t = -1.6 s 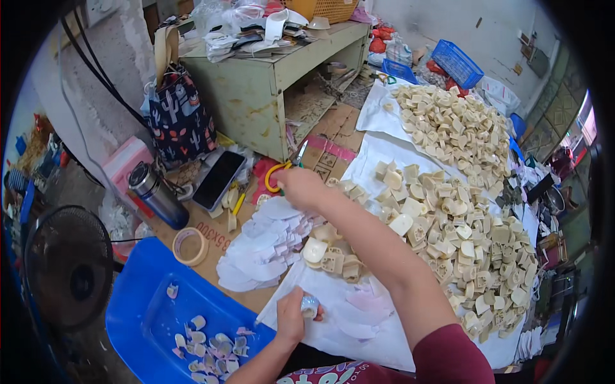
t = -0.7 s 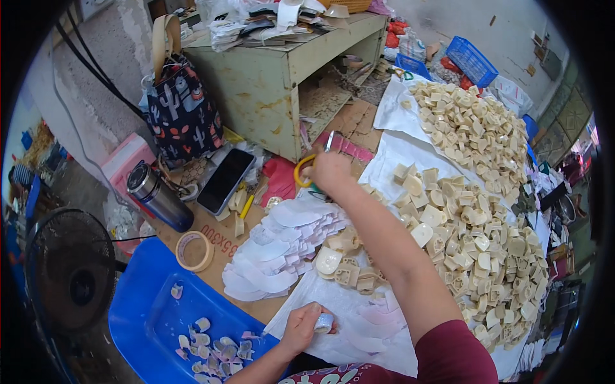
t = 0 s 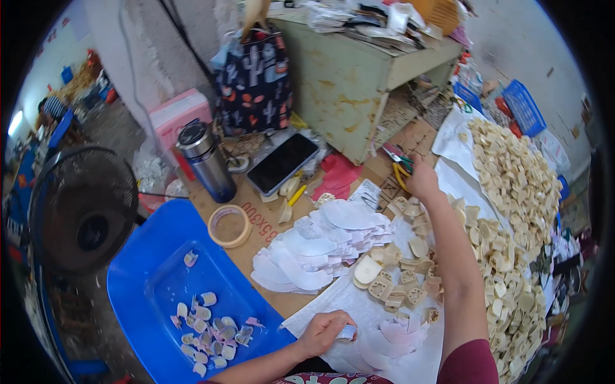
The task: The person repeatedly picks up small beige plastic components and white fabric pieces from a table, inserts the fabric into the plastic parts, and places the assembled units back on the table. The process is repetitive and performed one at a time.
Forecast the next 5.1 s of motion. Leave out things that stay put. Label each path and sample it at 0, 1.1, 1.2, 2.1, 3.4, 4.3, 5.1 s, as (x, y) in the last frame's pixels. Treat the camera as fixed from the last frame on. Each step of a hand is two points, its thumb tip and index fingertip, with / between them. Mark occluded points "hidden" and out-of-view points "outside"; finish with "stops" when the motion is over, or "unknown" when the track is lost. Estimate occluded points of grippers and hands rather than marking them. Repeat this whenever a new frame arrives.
yellow and green scissors: (401, 166) outside outside outside outside outside outside
lavender fabric-covered plastic heel: (346, 332) (367, 332) (384, 348) outside (369, 381) hidden hidden
beige plastic heel: (284, 213) (284, 213) (284, 213) (284, 213) (284, 213) (274, 199) (441, 357)
left hand: (344, 320)/(354, 331) (358, 309)/(378, 322) (381, 325)/(398, 338) (435, 378)/outside (389, 363)/(375, 379) (275, 193)/(273, 186) (422, 362)/(436, 356)
right hand: (410, 175)/(411, 160) outside/(402, 368) outside outside outside outside outside

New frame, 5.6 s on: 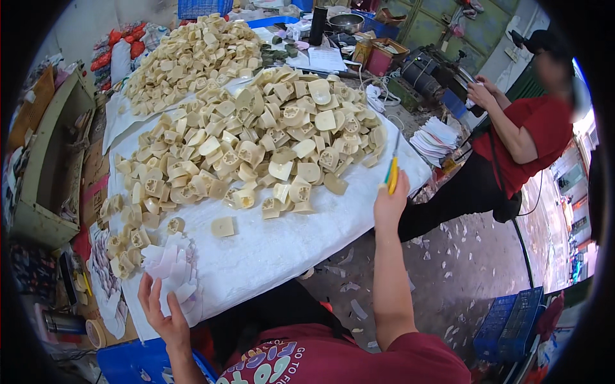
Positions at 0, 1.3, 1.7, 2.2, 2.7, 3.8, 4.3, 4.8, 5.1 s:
yellow and green scissors: (393, 167) (379, 171) stops
beige plastic heel: (223, 227) (223, 227) (223, 227) (223, 227) (225, 225) (183, 295) (187, 259) (176, 281) (177, 279)
white and lilac fabric strip: hidden (170, 268) (183, 265) (175, 284) (168, 244) (183, 241) (159, 260) (152, 267) (151, 267)
left hand: (170, 297)/(160, 281) (166, 282)/(155, 271) (175, 276)/(178, 268) (149, 279)/(165, 273) (147, 255)/(162, 238) (165, 247)/(176, 232) (141, 262)/(155, 242) (139, 270)/(158, 242) (136, 269)/(156, 240)
right hand: (382, 187)/(396, 169) (186, 279)/(188, 282) (214, 250)/(207, 240) (198, 270)/(180, 263) (242, 235)/(223, 217) (192, 300)/(180, 281) (192, 258)/(183, 232) (189, 280)/(174, 267) (187, 279)/(176, 264)

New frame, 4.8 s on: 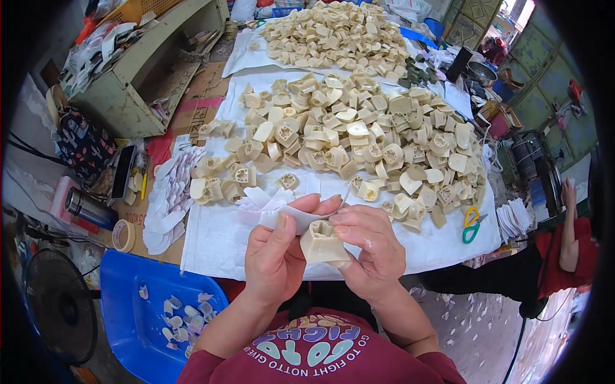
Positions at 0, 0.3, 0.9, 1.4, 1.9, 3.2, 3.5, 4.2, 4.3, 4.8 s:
beige plastic heel: (323, 244) (329, 243) (326, 226) (320, 218) (323, 223) (315, 259) (310, 234) (305, 225) (318, 236) (311, 236)
white and lilac fabric strip: (298, 218) (300, 218) (303, 215) (313, 215) (314, 228) (333, 231) (330, 229) (313, 219) (306, 229) (309, 225)
left hand: (283, 215)/(314, 196) (281, 213)/(316, 194) (300, 221)/(310, 206) (314, 224)/(316, 214) (310, 219)/(317, 193) (304, 271)/(303, 265) (299, 249)/(305, 242) (310, 230)/(308, 223) (316, 232)/(310, 225) (310, 236)/(308, 227)
right hand: (327, 247)/(337, 231) (330, 245)/(345, 229) (334, 234)/(343, 220) (330, 229)/(332, 216) (323, 234)/(329, 219) (346, 238)/(327, 220) (335, 239)/(320, 220) (317, 238)/(317, 222) (324, 239)/(322, 225) (323, 234)/(323, 230)

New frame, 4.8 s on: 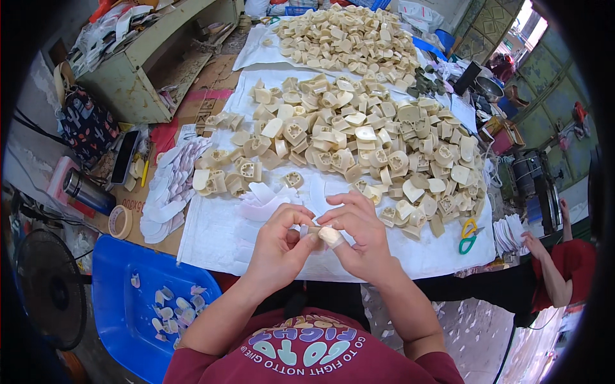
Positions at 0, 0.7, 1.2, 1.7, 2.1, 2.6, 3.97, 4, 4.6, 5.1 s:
beige plastic heel: (316, 235) (304, 226) (303, 233) (311, 228) (314, 233) (306, 250) (314, 213) (313, 212) (312, 209) (306, 251)
white and lilac fabric strip: (314, 225) (298, 216) (298, 223) (303, 218) (313, 230) (307, 254) (310, 203) (309, 203) (311, 203) hidden
left hand: (314, 235)/(313, 226) (292, 215)/(294, 181) (293, 207)/(291, 180) (298, 231)/(298, 184) (315, 252)/(299, 187) (298, 258)/(312, 225) (324, 221)/(306, 208) (323, 222)/(305, 208) (313, 218)/(308, 190) (301, 232)/(324, 225)
right hand: (327, 234)/(328, 231) (315, 236)/(307, 205) (305, 231)/(297, 204) (313, 247)/(306, 211) (328, 231)/(316, 204) (322, 249)/(310, 236) (330, 204)/(315, 193) (328, 205)/(315, 193) (328, 215)/(325, 209) (312, 238)/(300, 251)

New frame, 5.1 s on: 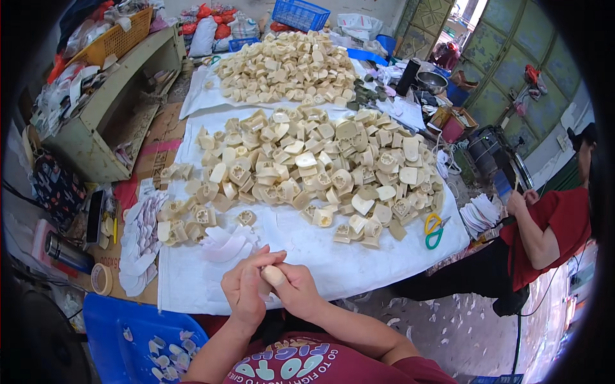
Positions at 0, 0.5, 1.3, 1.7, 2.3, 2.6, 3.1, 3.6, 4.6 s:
beige plastic heel: (323, 218) (323, 218) (323, 218) (323, 218) (319, 235) (327, 235) (327, 235) (316, 239) (262, 276)
white and lilac fabric strip: hidden (235, 285) (289, 244) (261, 262) (258, 238) (277, 250) (285, 273) (245, 253) (273, 242)
left hand: (252, 266)/(274, 255) (154, 334)/(157, 337) (222, 285)/(205, 263) (256, 250)/(270, 243) (244, 229)/(257, 222) (263, 241)/(276, 236) (272, 255)/(283, 258) (235, 241)/(247, 238) (249, 239)/(265, 230)
right hand: (267, 268)/(261, 282) (255, 275)/(252, 263) (292, 248)/(289, 245) (287, 261)/(281, 252) (315, 254)/(309, 240) (297, 264)/(290, 249) (315, 284)/(311, 276) (323, 258)/(315, 240) (271, 279)/(260, 254)

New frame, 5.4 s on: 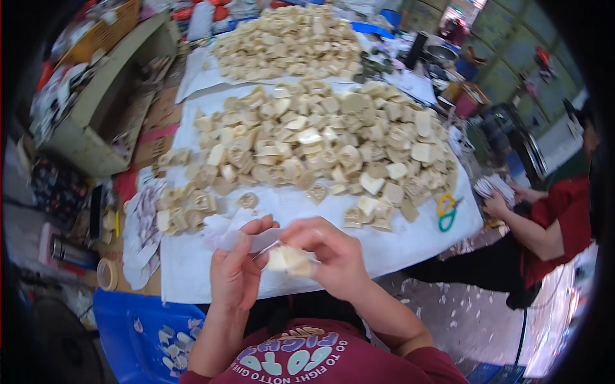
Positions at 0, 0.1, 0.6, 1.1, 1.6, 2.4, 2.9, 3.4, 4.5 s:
beige plastic heel: (286, 259) (279, 270) (274, 269) (280, 252) (289, 247) (286, 254) (285, 252) (282, 272) (281, 255)
white and lilac fabric strip: (256, 241) (253, 242) (244, 252) (259, 242) (280, 242) (275, 251) (274, 257) (296, 251) (266, 248)
left hand: (245, 236)/(261, 222) (240, 238)/(255, 223) (240, 250)/(259, 227) (254, 247)/(266, 236) (281, 255)/(281, 239) (266, 253)/(274, 240) (273, 262)/(272, 253) (274, 285)/(274, 280) (275, 250)/(270, 242)
right hand: (291, 264)/(288, 243) (290, 272)/(285, 255) (294, 269)/(282, 255) (296, 259)/(291, 245) (302, 255)/(296, 243) (285, 259)/(287, 247) (285, 266)/(284, 245) (314, 256)/(297, 246) (295, 250)/(289, 231)

